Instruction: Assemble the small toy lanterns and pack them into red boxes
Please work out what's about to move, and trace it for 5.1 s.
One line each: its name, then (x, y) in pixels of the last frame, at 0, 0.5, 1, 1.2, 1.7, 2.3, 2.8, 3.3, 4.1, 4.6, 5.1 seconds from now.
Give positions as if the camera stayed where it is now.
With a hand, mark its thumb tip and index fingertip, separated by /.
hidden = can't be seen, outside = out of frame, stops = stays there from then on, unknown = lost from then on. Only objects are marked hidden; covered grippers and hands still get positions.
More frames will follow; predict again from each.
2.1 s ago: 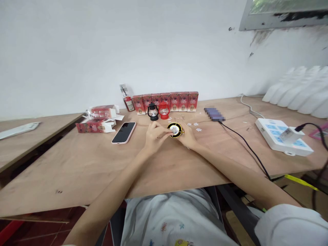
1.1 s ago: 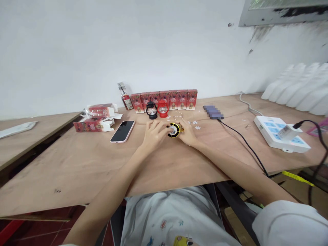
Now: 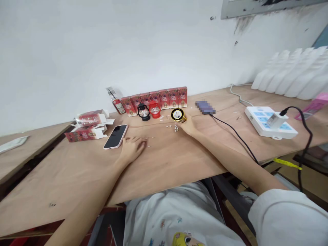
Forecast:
gold toy lantern: (178, 115) (177, 118) (179, 118) (179, 118) (178, 119) (175, 124) (178, 118) (177, 119) (175, 122) (176, 121) (177, 119)
left hand: (145, 143)/(147, 142) (176, 130)/(176, 132) (176, 132)/(175, 133) (174, 133)/(175, 133) (167, 124)/(168, 125) (170, 125)/(171, 125) (171, 127)/(171, 126) (169, 124)/(170, 124) (171, 124)/(172, 123) (170, 128)/(175, 122) (169, 128)/(172, 118)
right hand: (176, 123)/(178, 117) (174, 125)/(177, 118) (174, 125)/(177, 118) (174, 125)/(177, 118) (174, 125)/(176, 118) (175, 126)/(172, 120) (174, 125)/(176, 118) unknown

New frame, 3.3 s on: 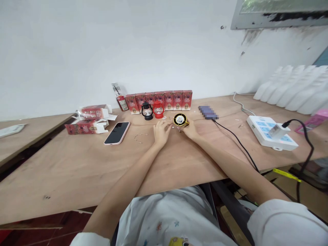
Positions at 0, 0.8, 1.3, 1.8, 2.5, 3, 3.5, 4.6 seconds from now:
gold toy lantern: (180, 121) (178, 124) (179, 123) (180, 121) (202, 111) (184, 118) (183, 118) (177, 123)
left hand: (172, 125)/(173, 125) (175, 125)/(175, 125) (173, 129)/(178, 123) (171, 129)/(176, 120) (171, 133)/(174, 129) (180, 137)/(180, 135) (175, 128)/(174, 128) (175, 127)/(176, 122)

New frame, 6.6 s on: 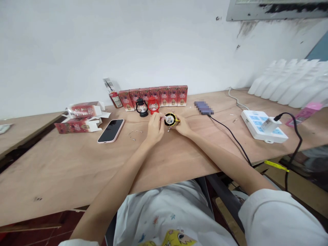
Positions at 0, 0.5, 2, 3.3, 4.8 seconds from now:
left hand: (163, 119)/(166, 119) (168, 120)/(168, 116) (169, 122)/(168, 122) stops

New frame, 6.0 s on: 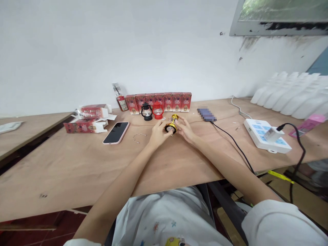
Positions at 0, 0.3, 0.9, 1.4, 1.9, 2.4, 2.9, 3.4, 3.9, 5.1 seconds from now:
gold toy lantern: (172, 125) (153, 116) (153, 119) (152, 121) (152, 121) (154, 121) (165, 124) (164, 124) (165, 124) (161, 122)
left hand: (171, 129)/(171, 123) (152, 120)/(149, 120) (149, 122)/(148, 117) (148, 123)/(148, 118) (149, 124)/(148, 118) (154, 120)/(153, 119) (164, 122)/(162, 120) (164, 124)/(162, 119) (165, 124)/(163, 119) (166, 124)/(164, 118)
right hand: (175, 121)/(178, 116) (182, 119)/(182, 117) (166, 122)/(164, 122) (163, 124)/(162, 126) (162, 124)/(161, 126) (166, 124)/(163, 121) (169, 122)/(172, 116) (169, 124)/(167, 120) stops

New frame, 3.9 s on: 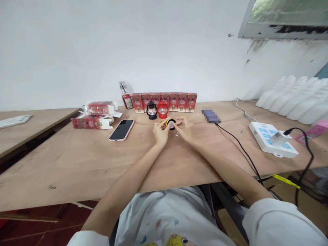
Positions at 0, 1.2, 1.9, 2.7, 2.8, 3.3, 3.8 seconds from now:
gold toy lantern: (170, 124) (167, 121) (168, 118) (168, 116) (168, 116) (167, 126) (165, 132)
left hand: (170, 123)/(168, 118) (171, 124)/(170, 118) (172, 124)/(171, 118) (171, 125)/(173, 118) (171, 127)/(175, 121) (147, 124)/(153, 117) (141, 133)/(141, 134)
right hand: (173, 124)/(176, 120) (175, 124)/(175, 120) (175, 124)/(176, 121) (176, 122)/(176, 118) (176, 122)/(176, 119) (166, 132)/(170, 122) (163, 141)/(166, 128)

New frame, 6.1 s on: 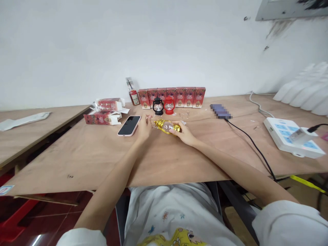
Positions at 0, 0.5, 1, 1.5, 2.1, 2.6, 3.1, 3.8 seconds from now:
gold toy lantern: (169, 127) (168, 127) (167, 126) (168, 125) (168, 125) (172, 125) (174, 124) (176, 124)
left hand: (150, 116)/(152, 118) (150, 117)/(153, 118) (154, 122)/(157, 122) (154, 121)/(156, 124) (162, 120)/(163, 117) (168, 130)/(173, 127) (111, 124)/(112, 114) (110, 118)/(107, 115)
right hand: (170, 130)/(171, 125) (170, 130)/(171, 124) (169, 130)/(170, 122) (169, 129)/(171, 120) (167, 133)/(171, 122) (169, 132)/(173, 124) (171, 131)/(176, 121) (175, 127)/(182, 114)

